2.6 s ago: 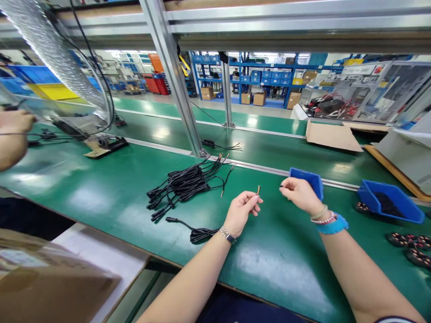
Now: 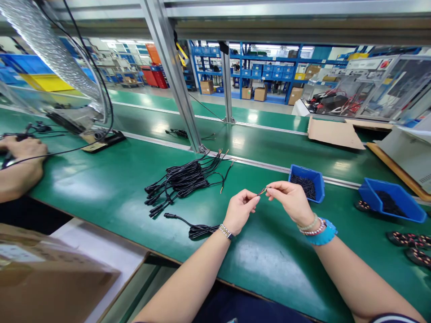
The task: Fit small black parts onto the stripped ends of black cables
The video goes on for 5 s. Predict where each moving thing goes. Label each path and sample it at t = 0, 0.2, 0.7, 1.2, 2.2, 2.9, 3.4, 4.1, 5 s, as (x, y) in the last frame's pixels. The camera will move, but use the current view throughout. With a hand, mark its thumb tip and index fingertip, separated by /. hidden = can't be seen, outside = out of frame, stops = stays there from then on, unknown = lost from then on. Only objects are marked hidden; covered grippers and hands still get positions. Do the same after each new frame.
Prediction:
coiled black cable: hidden hidden hidden hidden (210, 188) (229, 195) (229, 195) (226, 195) (224, 195)
left hand: (260, 198)/(257, 200) (260, 198)/(258, 200) (258, 197)/(255, 199) (258, 198)/(256, 200) (249, 188)/(255, 187) (265, 201)/(265, 205) (266, 202)/(266, 205) (265, 201)/(265, 206) (263, 201)/(261, 204)
right hand: (268, 190)/(266, 189) (266, 191)/(265, 190) (269, 188)/(268, 187) (267, 189)/(267, 189) (243, 191)/(239, 193) (272, 198)/(269, 197) (299, 178)/(298, 182) (296, 181)/(296, 184) (272, 187)/(270, 189)

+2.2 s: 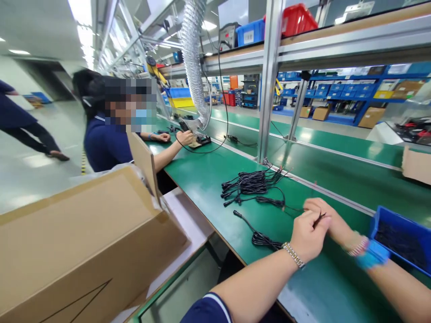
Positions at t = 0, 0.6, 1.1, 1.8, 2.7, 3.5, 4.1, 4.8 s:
coiled black cable: (264, 240) (319, 261) (322, 263) (308, 255) (304, 252) (307, 252) (312, 253) (308, 255)
coiled black cable: (276, 203) (348, 231) (351, 231) (337, 226) (330, 224) (333, 224) (338, 225) (334, 225)
left hand: (329, 218)/(333, 219) (348, 242)/(343, 246) (349, 243)/(345, 246) (346, 241)/(341, 247) (343, 240)/(337, 243) (346, 240)/(341, 244) (346, 241)/(339, 246) (343, 238)/(338, 241)
right hand: (312, 219)/(306, 218) (361, 242)/(354, 239) (393, 229)/(388, 233) (385, 230)/(383, 234) (362, 228)/(357, 229) (367, 228)/(364, 226) (350, 236)/(347, 225) (388, 234)/(384, 236)

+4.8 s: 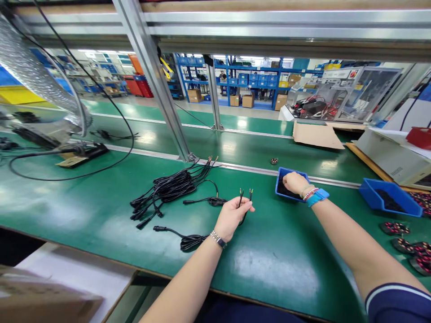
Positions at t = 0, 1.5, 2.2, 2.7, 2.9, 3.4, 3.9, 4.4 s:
coiled black cable: (192, 242) (210, 224) (273, 154) (271, 157) (222, 148) stops
coiled black cable: (215, 201) (227, 215) (274, 144) (275, 151) stops
coiled black cable: hidden hidden (179, 188) (210, 222) (208, 219) (198, 227) stops
left hand: (252, 202)/(252, 206) (239, 175)/(237, 159) (179, 179)/(179, 174) (214, 230)/(211, 219) (238, 209)/(234, 202) (257, 203)/(258, 201) (261, 198)/(259, 201) (261, 199)/(261, 203)
right hand: (287, 184)/(285, 186) (237, 184)/(239, 193) (293, 138)/(294, 137) (297, 159)/(298, 162) (287, 175)/(288, 177) (283, 189)/(281, 187) (280, 181)/(279, 183) (268, 187)/(267, 188)

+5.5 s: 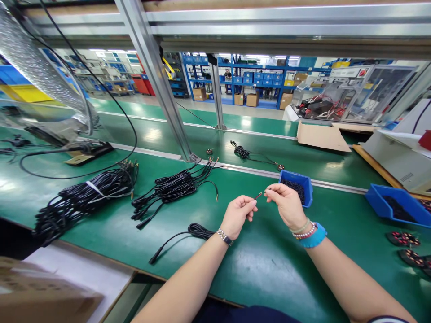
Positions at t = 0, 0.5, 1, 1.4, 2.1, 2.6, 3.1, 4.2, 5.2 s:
coiled black cable: (199, 231) (199, 230) (199, 231) (199, 231) (182, 233) (175, 227) (179, 230) (191, 236) (200, 234)
coiled black cable: hidden hidden hidden hidden hidden hidden hidden (196, 224) (209, 221)
small pile of black cables: (174, 187) (174, 187) (174, 187) (174, 187) (174, 187) (171, 186) (197, 189) stops
left hand: (257, 201)/(255, 205) (257, 202)/(255, 205) (260, 204)/(261, 208) (261, 206)/(262, 211) (235, 202)/(239, 206) (222, 217)/(232, 216) (239, 231)/(251, 225) (264, 210)/(260, 215) (256, 202)/(262, 200)
right hand: (267, 192)/(267, 190) (264, 194)/(263, 192) (269, 191)/(267, 190) (267, 194)/(264, 193) (242, 193)/(235, 182) (178, 197)/(164, 173) (219, 187)/(211, 177) (262, 204)/(260, 200) (285, 186)/(287, 186)

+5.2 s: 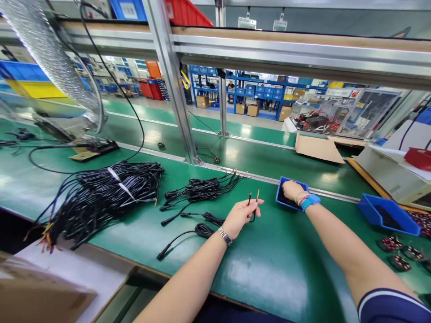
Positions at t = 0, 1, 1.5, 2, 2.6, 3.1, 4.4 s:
left hand: (259, 203)/(263, 202) (261, 206)/(258, 210) (262, 209)/(259, 213) (263, 209)/(259, 213) (262, 210)/(260, 213) (261, 209)/(256, 212) (259, 208)/(252, 213)
right hand: (283, 192)/(285, 192) (277, 193)/(278, 193) (268, 195)/(268, 196) (267, 196)/(268, 197) (262, 203)/(264, 204) (269, 193)/(269, 193) (266, 195)/(264, 194)

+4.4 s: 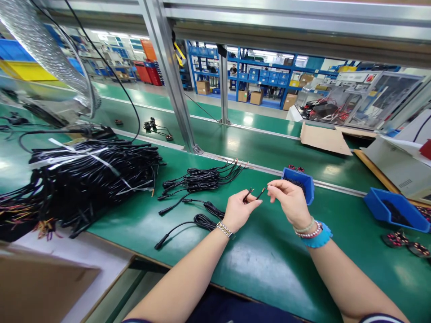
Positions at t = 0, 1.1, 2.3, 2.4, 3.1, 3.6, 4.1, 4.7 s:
coiled black cable: (205, 222) (205, 222) (262, 168) (262, 144) (269, 151) stops
coiled black cable: (213, 209) (213, 210) (251, 168) (252, 145) (266, 148) stops
coiled black cable: hidden hidden hidden hidden hidden (204, 211) (214, 241) (204, 235)
small pile of black cables: (202, 179) (202, 179) (202, 179) (204, 178) (209, 180) (201, 198) stops
left hand: (262, 201)/(254, 205) (261, 201)/(254, 205) (219, 171)/(215, 162) (214, 173)/(210, 167) (215, 178)/(211, 176) (210, 211)/(225, 201) (236, 245)/(243, 232) (266, 201)/(268, 203)
right hand: (270, 187)/(267, 186) (269, 188)/(268, 191) (255, 122)/(258, 127) (263, 101)/(265, 103) (299, 157)/(299, 158) (289, 190)/(287, 189) (289, 186)/(286, 188) (292, 186)/(290, 188)

